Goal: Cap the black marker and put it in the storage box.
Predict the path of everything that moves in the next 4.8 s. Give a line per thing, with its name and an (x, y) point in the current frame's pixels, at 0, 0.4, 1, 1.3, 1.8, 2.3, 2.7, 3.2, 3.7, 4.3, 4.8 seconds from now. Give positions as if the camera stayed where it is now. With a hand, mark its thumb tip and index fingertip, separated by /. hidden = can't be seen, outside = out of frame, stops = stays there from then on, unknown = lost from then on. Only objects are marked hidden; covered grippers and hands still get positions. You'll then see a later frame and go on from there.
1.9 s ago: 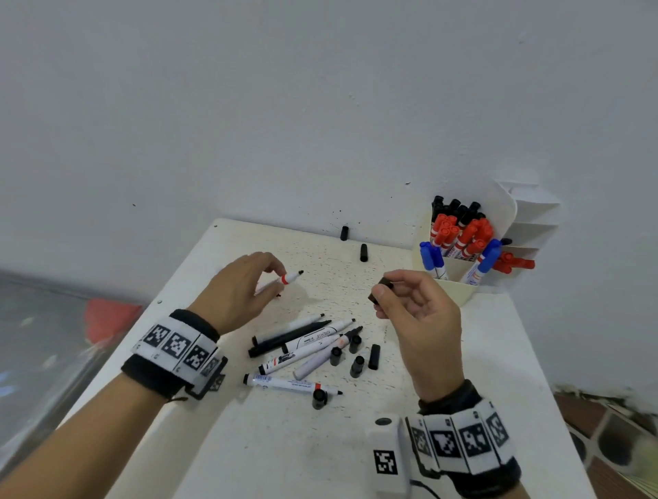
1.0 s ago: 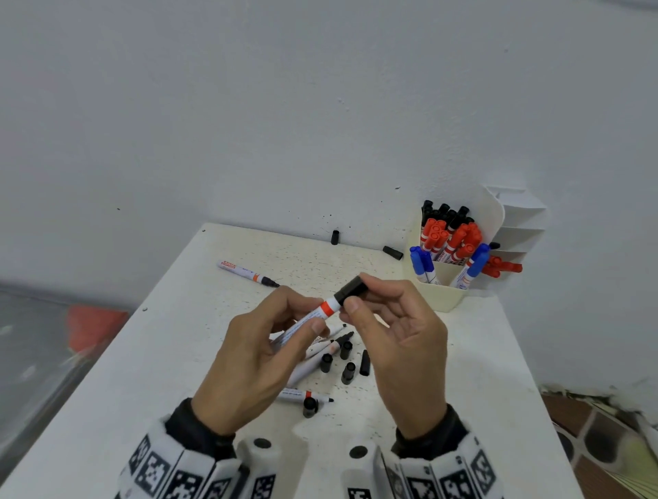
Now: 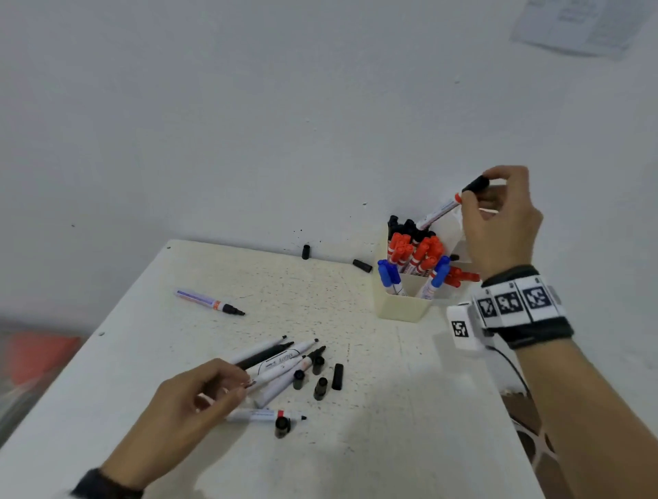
white marker with red band: (442, 212) (418, 228) hidden hidden hidden hidden hidden hidden hidden hidden hidden
black marker cap: (476, 186) (431, 208) hidden hidden hidden hidden hidden hidden hidden hidden hidden
white marker with red band: (258, 416) (263, 417) (266, 415) (259, 407) (175, 350) (133, 370) (128, 398) (245, 290) (281, 295) (303, 325) (297, 334)
black marker cap: (305, 252) (305, 252) (305, 252) (305, 252) (305, 252) (305, 252) (306, 251) (328, 274) (365, 311) (356, 281) (342, 303)
Artline marker with orange band: (209, 302) (209, 302) (209, 302) (209, 302) (209, 302) (209, 302) (99, 404) (232, 315) (274, 333) stops
left hand: (243, 396)/(249, 381) (254, 429)/(258, 422) (265, 404)/(266, 391) (259, 401)/(259, 394) (184, 352)/(180, 351) (134, 401)/(139, 385) (129, 409)/(112, 414) (255, 305)/(244, 303) (292, 312)/(279, 310) (311, 327)/(319, 333) (314, 332)/(333, 317)
right hand: (470, 191)/(483, 176) (431, 209)/(433, 201) (372, 211)/(372, 214) (318, 252)/(321, 251) (315, 268)/(303, 246) (306, 256)/(306, 253) (299, 251)/(299, 249) (328, 261)/(320, 251) (371, 303)/(371, 296) (368, 284)/(373, 277) (349, 306)/(354, 303)

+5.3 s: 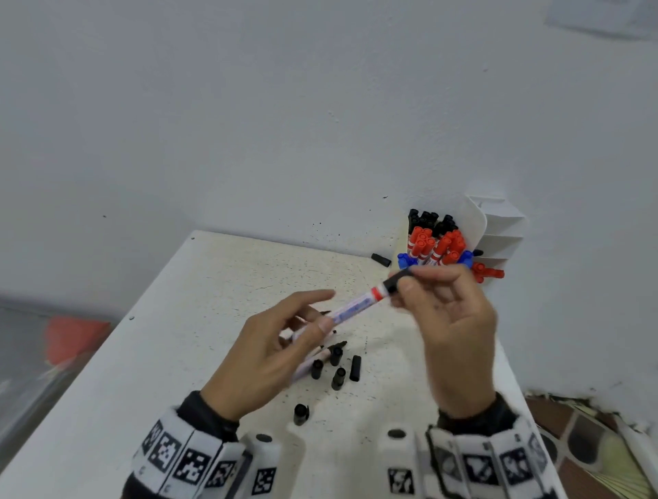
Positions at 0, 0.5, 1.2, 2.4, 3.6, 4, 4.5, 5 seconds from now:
white marker with red band: (347, 311) (454, 197) hidden hidden hidden hidden hidden hidden
black marker cap: (397, 281) (474, 175) hidden hidden hidden hidden hidden hidden
pale marker with black neck: (311, 363) (311, 363) (311, 363) (311, 352) (368, 399) (359, 394) (387, 401) (381, 405)
black marker cap with clip: (300, 414) (300, 414) (300, 414) (300, 414) (334, 342) (342, 362) (317, 405) (314, 403)
left hand: (327, 319)/(337, 296) (228, 339)/(252, 331) (214, 357)/(257, 335) (226, 353)/(241, 351) (323, 330)/(327, 327) (337, 345)/(336, 348) (324, 404)/(328, 399) (324, 365)/(326, 355)
right hand: (404, 285)/(411, 275) (480, 172)/(478, 173) (447, 219)/(445, 218) (343, 326)/(340, 320) (363, 402)/(358, 382) (351, 394)/(363, 382) (383, 404)/(382, 384) (376, 409)/(374, 389)

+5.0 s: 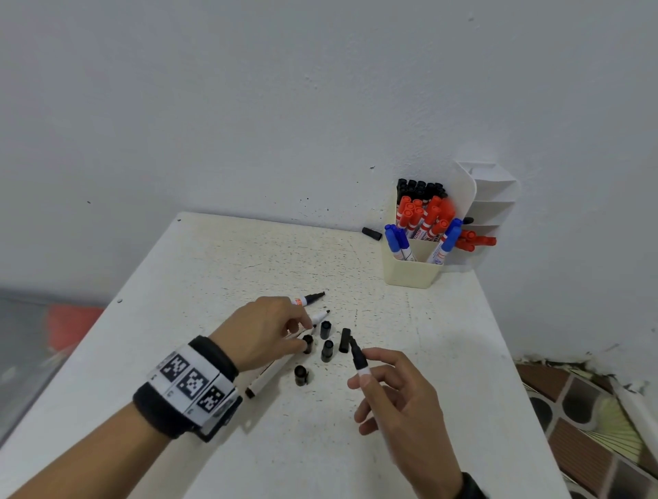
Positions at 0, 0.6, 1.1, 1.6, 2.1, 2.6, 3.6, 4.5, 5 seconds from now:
pale marker with black neck: (364, 372) (345, 365) (342, 364) (367, 371) (382, 364) (396, 369) (378, 356) (399, 368) (383, 368)
black marker cap: (307, 344) (318, 311) (324, 331) (317, 351) (313, 356) stops
black marker cap: (344, 340) (344, 340) (344, 340) (344, 340) (344, 340) (339, 345) (365, 328) (350, 338) (347, 344)
left hand: (311, 338)/(313, 329) (314, 304)/(313, 297) (316, 324)/(320, 317) (320, 348)/(321, 342) (330, 317)/(330, 317) (355, 340)/(354, 326) (364, 315)/(363, 308) (358, 343)/(360, 331) (334, 341)/(334, 334)
right hand: (361, 377)/(359, 359) (341, 372)/(339, 353) (338, 369)/(338, 354) (363, 376)/(362, 361) (379, 369)/(379, 354) (392, 373)/(391, 358) (374, 357)/(373, 344) (397, 371)/(392, 359) (380, 372)/(375, 359)

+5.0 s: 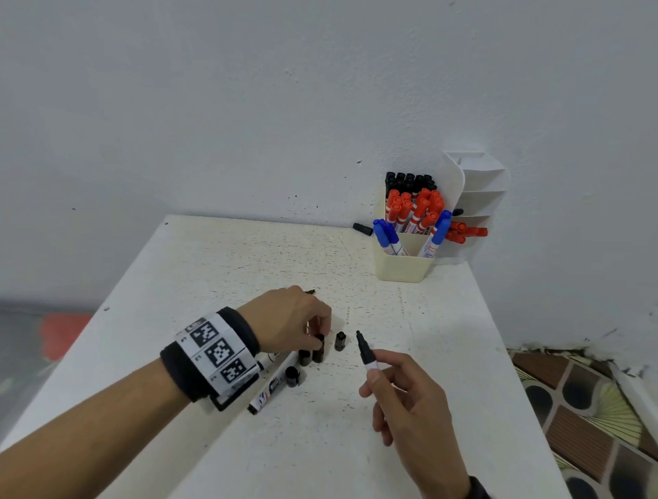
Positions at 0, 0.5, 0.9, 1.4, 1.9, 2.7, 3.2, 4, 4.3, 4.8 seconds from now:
black marker cap: (362, 228) (362, 228) (362, 228) (362, 228) (362, 228) (362, 228) (362, 228) (362, 228) (352, 233) (332, 243)
pale marker with black neck: (372, 367) (355, 364) (349, 353) (482, 265) (473, 200) hidden hidden hidden hidden hidden
black marker cap: (318, 348) (339, 330) (340, 328) (526, 216) (503, 191) (458, 211) (451, 211) stops
left hand: (324, 341)/(324, 334) (331, 315)/(333, 309) (330, 313)/(330, 313) (214, 315)/(253, 306) (204, 337)/(248, 319) (205, 342)/(246, 323) (207, 343)/(247, 324) (209, 340)/(240, 321) (205, 338)/(233, 319) (200, 343)/(227, 322)
right hand: (370, 371)/(364, 359) (354, 372)/(349, 352) (346, 356)/(347, 343) (503, 233)/(542, 198) (495, 194)/(517, 184) (482, 213)/(468, 224) (475, 225)/(464, 234) (315, 235)/(320, 236) (333, 233)/(336, 238) (340, 232)/(343, 230)

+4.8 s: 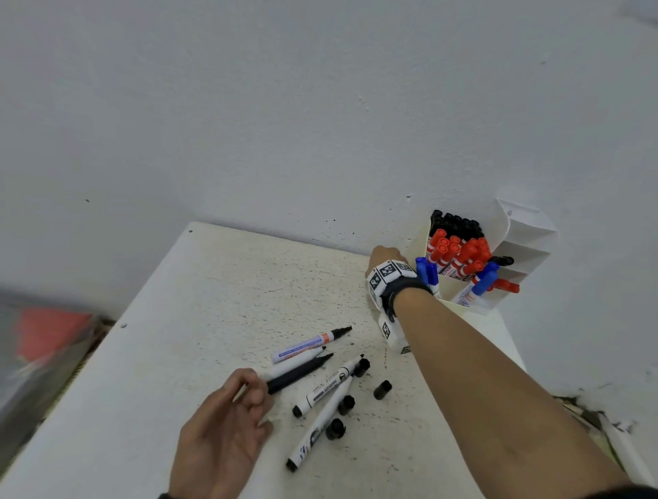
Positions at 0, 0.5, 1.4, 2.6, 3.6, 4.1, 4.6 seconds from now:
black marker cap: (377, 278) (359, 294) (423, 338) (432, 320) (294, 387) (299, 395) (305, 404)
black marker cap: (347, 404) (347, 404) (347, 404) (347, 404) (347, 404) (346, 406) (361, 341)
plain white marker with black tip: (291, 364) (304, 364) (343, 394) (373, 367) (422, 405) (414, 417) (405, 415)
left hand: (233, 377)/(268, 358) (296, 383)/(292, 390) (313, 382)/(336, 378) (367, 408)/(358, 388) (291, 383)/(298, 377) (366, 396)/(355, 386) (356, 332)/(361, 326)
right hand: (377, 265)/(378, 262) (360, 291)/(357, 282) (429, 336)/(426, 323) (400, 343)/(402, 316) (438, 388)/(421, 388) (419, 394)/(399, 394) (410, 409)/(395, 409)

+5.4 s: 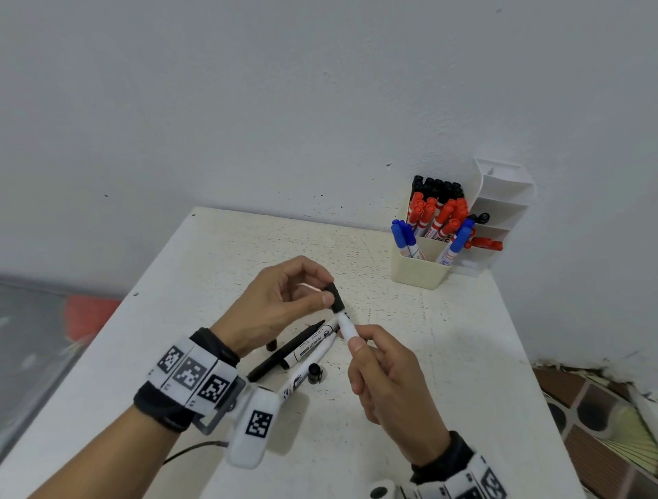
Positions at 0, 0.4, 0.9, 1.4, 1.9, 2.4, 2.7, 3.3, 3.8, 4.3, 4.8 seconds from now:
black marker cap: (334, 297) (340, 343) (347, 353) (347, 353) (347, 353) (347, 353) (347, 353) (347, 353) (347, 353) (347, 353) hidden
black marker cap: (362, 342) (362, 342) (362, 342) (362, 342) (362, 342) (362, 342) (362, 342) (377, 295) (382, 311) (372, 335) (369, 339)
black marker cap: hidden hidden (347, 322) (353, 304) (369, 315) (353, 325) (354, 331) (353, 332) (353, 332) hidden hidden
plain white marker with black tip: (357, 345) (409, 360) (409, 364) (398, 366) (384, 356) (407, 364) (417, 363) (407, 361) (396, 349) (429, 359) (425, 359)
left hand: (333, 297)/(328, 284) (343, 352)/(346, 340) (352, 322)/(347, 315) (349, 295)/(355, 292) (362, 303)/(363, 304) (352, 320)/(360, 318) (355, 329)/(361, 323) (369, 284)/(375, 281) (373, 299)/(381, 297) (375, 337)/(379, 331) (374, 334)/(384, 325)
right hand: (354, 339)/(342, 344) (403, 339)/(396, 340) (403, 344)/(397, 343) (392, 350)/(382, 344) (380, 345)/(369, 341) (404, 345)/(391, 344) (412, 344)/(401, 342) (404, 348)/(393, 340) (391, 341)/(382, 336) (427, 350)/(416, 348) (423, 349)/(412, 347)

